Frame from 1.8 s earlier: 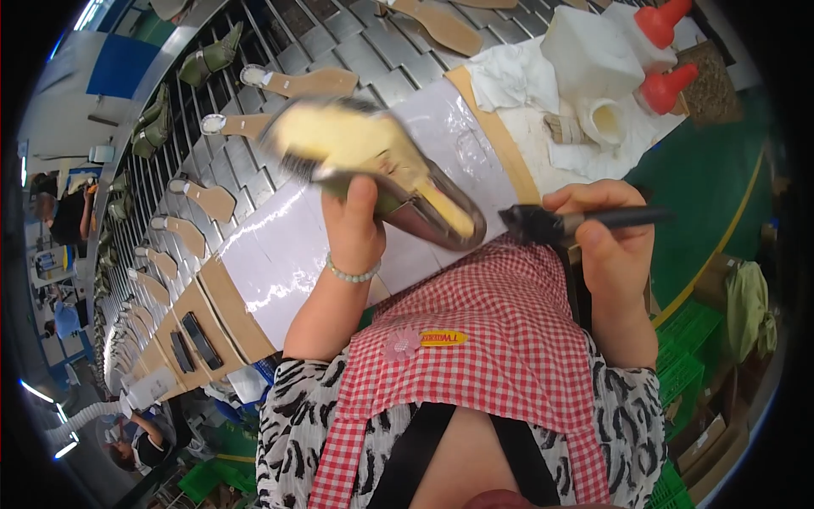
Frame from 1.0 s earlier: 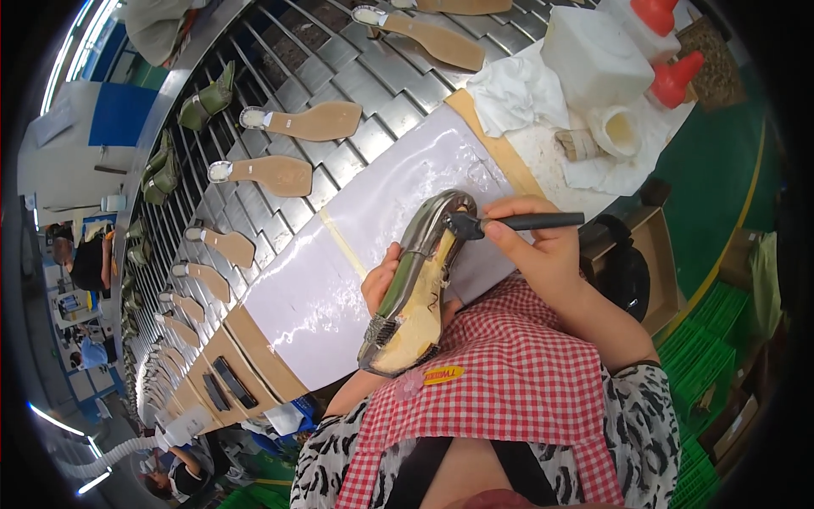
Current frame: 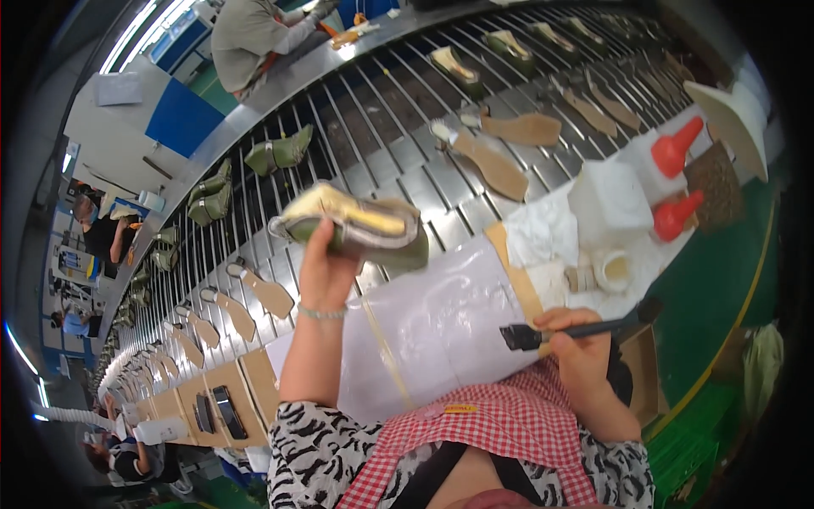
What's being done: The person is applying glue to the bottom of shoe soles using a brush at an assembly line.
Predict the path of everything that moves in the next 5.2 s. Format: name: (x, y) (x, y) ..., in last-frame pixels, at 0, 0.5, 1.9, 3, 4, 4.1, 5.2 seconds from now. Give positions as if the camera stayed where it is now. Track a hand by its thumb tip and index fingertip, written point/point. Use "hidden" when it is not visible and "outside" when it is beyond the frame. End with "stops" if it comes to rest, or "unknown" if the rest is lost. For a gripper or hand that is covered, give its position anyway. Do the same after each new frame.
black glue brush: (566, 332) (555, 277) (658, 263) (623, 273) (504, 400) (504, 402) (508, 381)
olive green shoe on a last: (354, 227) (377, 102) (399, 123) stops
olive green shoe on a last: (280, 151) (280, 151) (278, 249) (391, 335) (447, 363) (447, 364) (438, 370)
left hand: (324, 221)/(332, 202) (377, 105)/(372, 90) (233, 259)/(251, 230) (431, 340)/(399, 298) (448, 359)/(432, 329) (450, 361)/(433, 333) (422, 421)/(458, 360)
right hand: (548, 337)/(550, 323) (547, 283)/(551, 271) (645, 269)/(654, 262) (639, 274)/(632, 270) (486, 407)/(487, 393) (486, 407)/(488, 394) (494, 383)/(498, 364)

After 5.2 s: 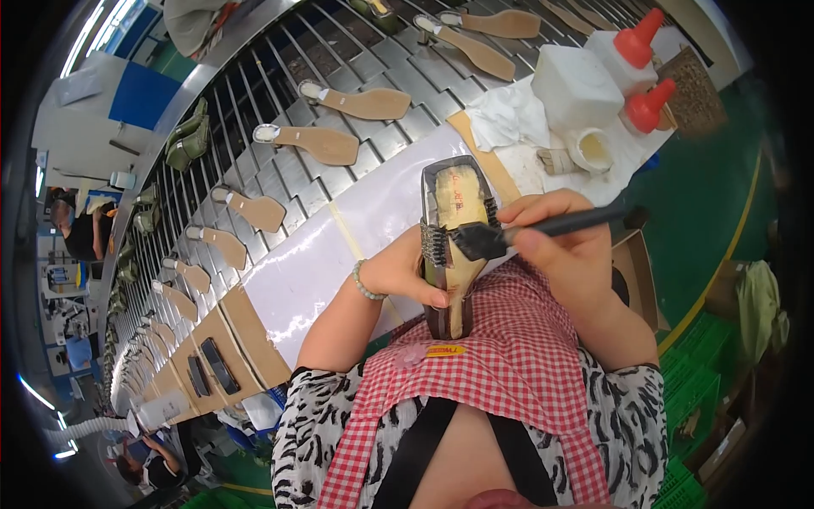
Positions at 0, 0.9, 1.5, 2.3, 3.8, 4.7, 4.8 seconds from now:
black glue brush: (541, 229) (590, 233) (616, 147) (628, 158) (519, 280) (540, 228) (526, 234)
olive green shoe on a last: (455, 242) (459, 245) (389, 235) (401, 240) (466, 249) (395, 273) (402, 277)
left hand: (446, 305)/(472, 237) (440, 305)/(468, 248) (339, 240)/(411, 202) (342, 220)/(430, 214) (439, 228)/(475, 219) (438, 297)/(374, 240) (448, 302)/(380, 248)
right hand: (525, 234)/(527, 210) (573, 251)/(579, 227) (606, 158)/(611, 151) (644, 164)/(637, 164) (495, 297)/(499, 281) (524, 234)/(532, 213) (509, 242)/(512, 223)

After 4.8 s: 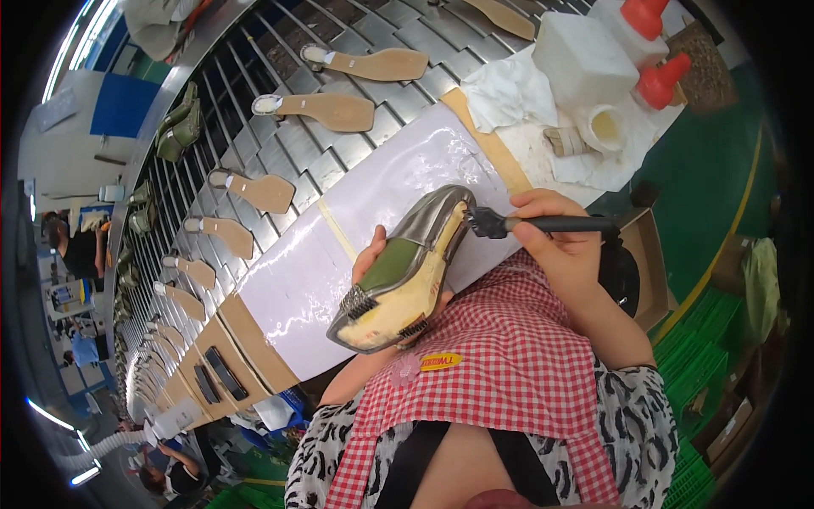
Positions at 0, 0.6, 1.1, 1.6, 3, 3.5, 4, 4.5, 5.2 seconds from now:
black glue brush: (537, 224) (512, 247) (523, 242) (585, 235) (660, 175) (650, 153) (664, 162) (638, 158) (510, 346)
olive green shoe on a last: (404, 271) (408, 278) (393, 271) (215, 17) outside stops
olive green shoe on a last: (179, 137) (179, 137) (179, 137) (179, 137) (206, 174) (319, 261) (295, 208) (343, 255) (429, 284)
left hand: (454, 296)/(379, 242) (456, 307)/(378, 251) (440, 299)/(362, 239) (220, 30)/(218, 16) (114, 177)/(127, 150) (309, 266)/(305, 238) (285, 239)/(274, 203) (389, 296)/(333, 227) (456, 304)/(394, 264)
right hand: (518, 232)/(521, 212) (489, 252)/(496, 239) (502, 259)/(502, 241) (563, 247)/(566, 226) (650, 179)/(661, 164) (642, 164)/(651, 154) (651, 168)/(655, 156) (660, 161)/(649, 170) (476, 354)/(481, 340)

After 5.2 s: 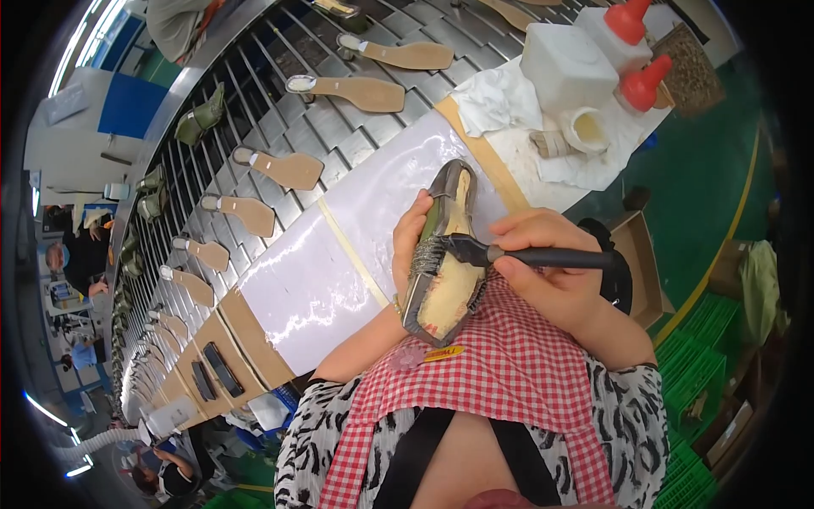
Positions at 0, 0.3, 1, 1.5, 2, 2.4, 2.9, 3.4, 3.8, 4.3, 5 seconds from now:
black glue brush: (528, 256) (521, 288) (562, 189) (525, 242) (533, 254) (635, 153) (609, 130) (605, 136) (627, 166) (514, 273) (545, 253)
olive green shoe on a last: (444, 255) (446, 256) (410, 224) (446, 244) (453, 252) (446, 248) (385, 243) (381, 238) (425, 232) (436, 240) (381, 213)
left hand: (474, 254)/(422, 214) (472, 250)/(423, 215) (401, 233)/(412, 188) (452, 293)/(466, 238) (457, 303)/(468, 256) (441, 291)/(451, 247) (368, 250)/(386, 210) (338, 226)/(391, 214) (388, 195)/(428, 193) (411, 211)/(436, 198) (362, 218)/(372, 186)
right hand: (500, 269)/(505, 249) (494, 301)/(499, 283) (582, 184)/(563, 171) (493, 250)/(500, 231) (508, 265)/(513, 245) (617, 159)/(625, 142) (600, 142)/(604, 134) (624, 136)/(618, 145) (652, 166)/(635, 162) (489, 285)/(494, 262) (529, 273)/(528, 244)

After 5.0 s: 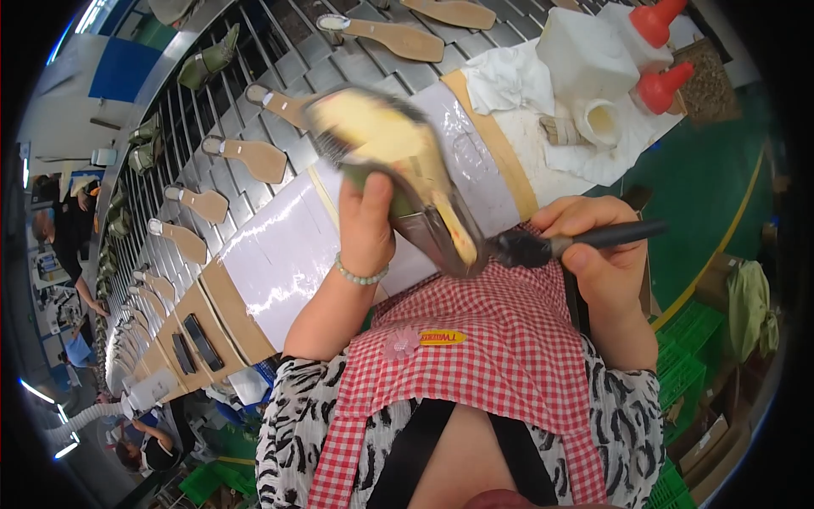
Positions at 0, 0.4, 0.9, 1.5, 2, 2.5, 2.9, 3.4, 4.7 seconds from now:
black glue brush: (579, 241) (543, 201) (524, 220) (549, 196) (583, 178) (544, 122) (533, 105) (581, 157) (659, 166)
olive green shoe on a last: (397, 176) (399, 245) (412, 255) (375, 238) outside outside stops
olive green shoe on a last: (209, 60) (209, 60) (209, 60) (209, 60) (209, 60) (209, 60) (196, 68) (183, 71) (277, 195)
left hand: (379, 179)/(389, 145) (439, 264)/(388, 210) (450, 278)/(397, 225) (420, 257)/(402, 215) outside (268, 8)/(270, 10) (200, 50)/(213, 48) (161, 116)/(162, 111) (290, 234)/(289, 165)
right hand: (560, 259)/(563, 228) (523, 203)/(524, 184) (499, 220)/(507, 206) (531, 205)/(527, 193) (576, 184)/(571, 167) (541, 122)/(541, 116) (529, 108)/(532, 100) (570, 166)/(576, 147) (664, 165)/(661, 156)

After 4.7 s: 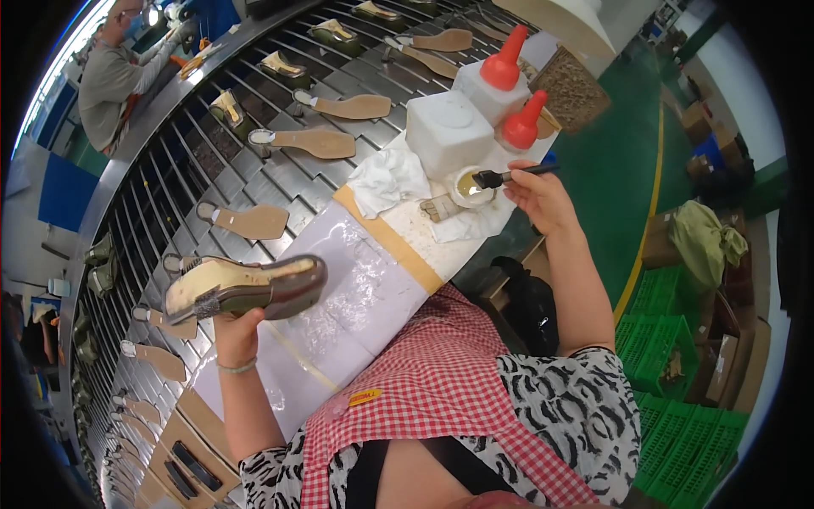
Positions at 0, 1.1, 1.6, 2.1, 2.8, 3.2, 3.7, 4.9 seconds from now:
black glue brush: (513, 174) (404, 305) (406, 313) (427, 262) (390, 317) (399, 329) (413, 320) (482, 185)
olive green shoe on a last: (244, 289) (348, 310) (352, 311) (286, 294) (340, 316) (345, 321) (356, 318) (294, 320)
left hand: (261, 314)/(246, 269) (367, 307)/(319, 285) (359, 304)/(322, 287) (315, 318)/(302, 261) (337, 366)/(361, 307) (341, 368)/(365, 307) (345, 367)/(370, 303) (245, 323)/(312, 286)
right hand: (514, 172)/(512, 167) (392, 320)/(385, 302) (391, 329)/(389, 312) (439, 261)/(427, 247) (366, 327)/(369, 308) (381, 341)/(379, 324) (401, 337)/(398, 316) (502, 176)/(497, 189)

